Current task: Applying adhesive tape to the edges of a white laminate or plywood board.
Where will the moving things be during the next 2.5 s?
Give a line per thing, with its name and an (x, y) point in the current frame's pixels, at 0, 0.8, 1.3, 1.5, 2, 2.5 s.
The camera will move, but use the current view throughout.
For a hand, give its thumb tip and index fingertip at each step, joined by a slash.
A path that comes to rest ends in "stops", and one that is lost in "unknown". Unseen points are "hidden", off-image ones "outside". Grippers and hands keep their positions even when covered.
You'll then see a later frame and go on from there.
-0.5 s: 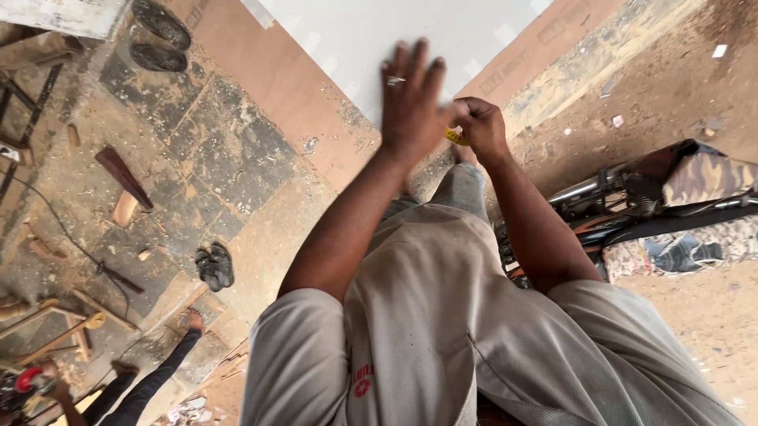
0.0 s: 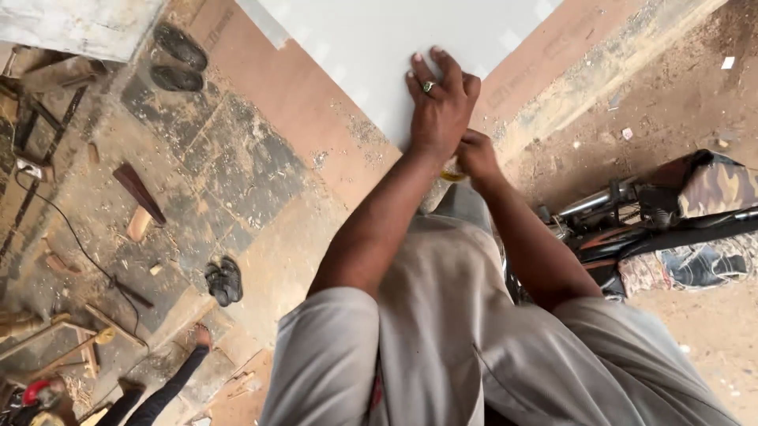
yellow roll of adhesive tape: (454, 173) (440, 153) (438, 184) (442, 169) (424, 155) (412, 191)
left hand: (453, 78)/(442, 70) (438, 130)/(425, 92) (434, 103)/(431, 87) (408, 109)/(407, 100) (421, 126)/(414, 94) (408, 132)/(404, 110)
right hand: (452, 143)/(447, 142) (437, 127)/(432, 130) (448, 161)/(445, 167) (447, 150)/(443, 151) (423, 132)/(416, 134) (414, 174)/(416, 172)

